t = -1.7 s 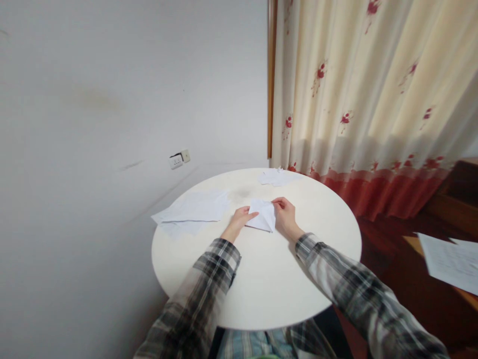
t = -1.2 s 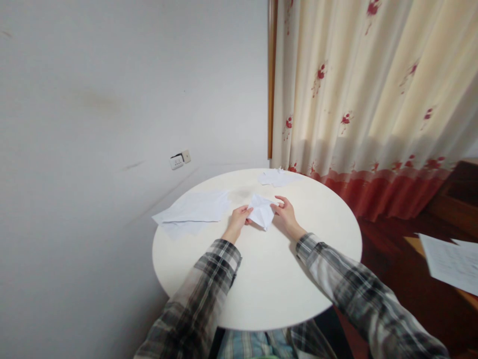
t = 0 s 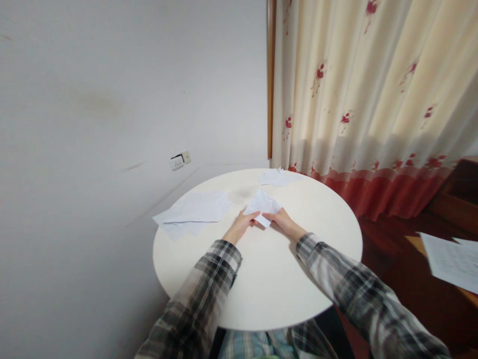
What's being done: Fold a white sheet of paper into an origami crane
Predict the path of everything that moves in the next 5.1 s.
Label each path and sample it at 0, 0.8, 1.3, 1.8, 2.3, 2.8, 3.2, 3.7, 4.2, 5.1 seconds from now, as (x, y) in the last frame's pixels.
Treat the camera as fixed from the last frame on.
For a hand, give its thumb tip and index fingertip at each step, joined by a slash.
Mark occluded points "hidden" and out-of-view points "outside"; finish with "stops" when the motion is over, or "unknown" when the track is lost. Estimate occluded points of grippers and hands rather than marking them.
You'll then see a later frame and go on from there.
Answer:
folded white origami paper: (262, 206) (260, 206) (260, 204) (259, 204) (257, 203) (259, 205) (259, 207) (258, 211) (258, 215) (258, 218)
right hand: (263, 214)/(263, 205) (262, 220)/(260, 208) (260, 219)/(259, 212) (260, 220)/(259, 212) (258, 223)/(258, 218) (263, 210)/(262, 211) (266, 209)/(264, 208) (263, 215)/(261, 213) stops

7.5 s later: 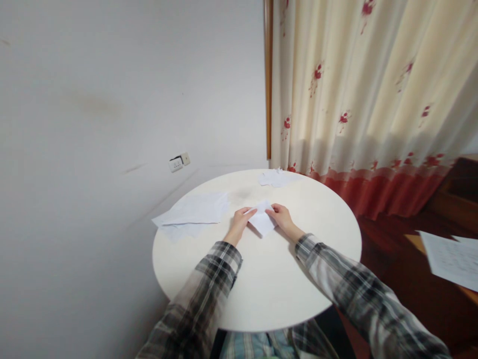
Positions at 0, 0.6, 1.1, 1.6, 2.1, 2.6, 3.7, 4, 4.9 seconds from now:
folded white origami paper: (261, 218) (259, 216) (259, 211) (258, 210) (263, 207) (263, 207) (260, 216) (260, 218) (262, 214)
left hand: (258, 210)/(257, 211) (252, 207)/(254, 211) (247, 206)/(248, 212) (242, 205)/(245, 206) (253, 206)/(254, 206) (253, 209)/(250, 201) (247, 218)/(253, 204) (251, 216)/(255, 207) (266, 217)/(269, 214)
right hand: (267, 211)/(267, 212) (268, 209)/(266, 211) (273, 205)/(270, 208) (273, 206)/(270, 201) (279, 205)/(276, 201) (279, 205)/(275, 201) (272, 202)/(269, 204) (266, 208)/(262, 206) (270, 213)/(261, 213)

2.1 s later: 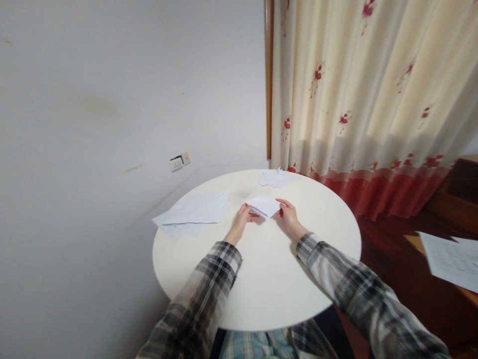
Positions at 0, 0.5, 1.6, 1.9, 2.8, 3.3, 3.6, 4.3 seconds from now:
folded white origami paper: (263, 206) (263, 207) (260, 216) (260, 217) (262, 214) (257, 213) stops
left hand: (253, 206)/(254, 206) (253, 209)/(250, 201) (247, 217)/(254, 204) (251, 216)/(255, 206) (266, 217)/(269, 213) (264, 220)/(269, 215) stops
right hand: (279, 204)/(276, 201) (279, 205)/(275, 201) (273, 202)/(269, 204) (266, 208)/(263, 206) (270, 213)/(261, 212) (269, 216)/(263, 208) (268, 217)/(265, 207) (265, 217)/(266, 206)

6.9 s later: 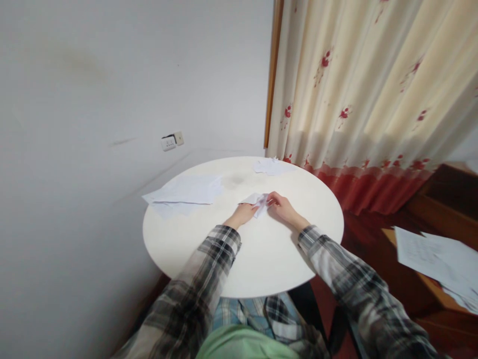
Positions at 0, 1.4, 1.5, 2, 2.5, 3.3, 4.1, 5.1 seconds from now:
left hand: (258, 206)/(260, 203) (261, 209)/(262, 198) (261, 209)/(262, 198) (262, 216)/(263, 199) (265, 219)/(265, 204) (263, 213)/(266, 204) (266, 215)/(267, 203) (265, 216)/(265, 200)

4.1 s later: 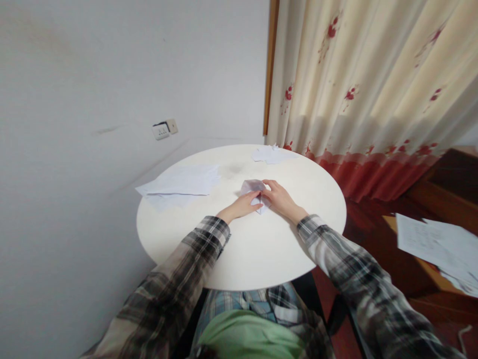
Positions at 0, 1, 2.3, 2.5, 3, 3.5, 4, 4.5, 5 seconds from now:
left hand: (263, 205)/(264, 194) (262, 207)/(262, 190) (262, 213)/(262, 192) (262, 215)/(263, 192) (259, 204)/(263, 193) (258, 212)/(261, 193) (258, 209)/(261, 193) stops

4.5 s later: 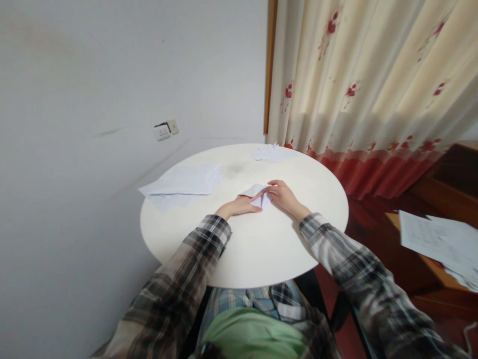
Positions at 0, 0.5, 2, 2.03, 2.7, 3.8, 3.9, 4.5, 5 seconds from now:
left hand: (261, 210)/(262, 193) (261, 207)/(262, 194) (264, 211)/(264, 193) (263, 208)/(264, 193) (263, 206)/(265, 195) (263, 200)/(266, 193) (263, 198)/(267, 193) (266, 203)/(267, 193) (266, 204)/(267, 194)

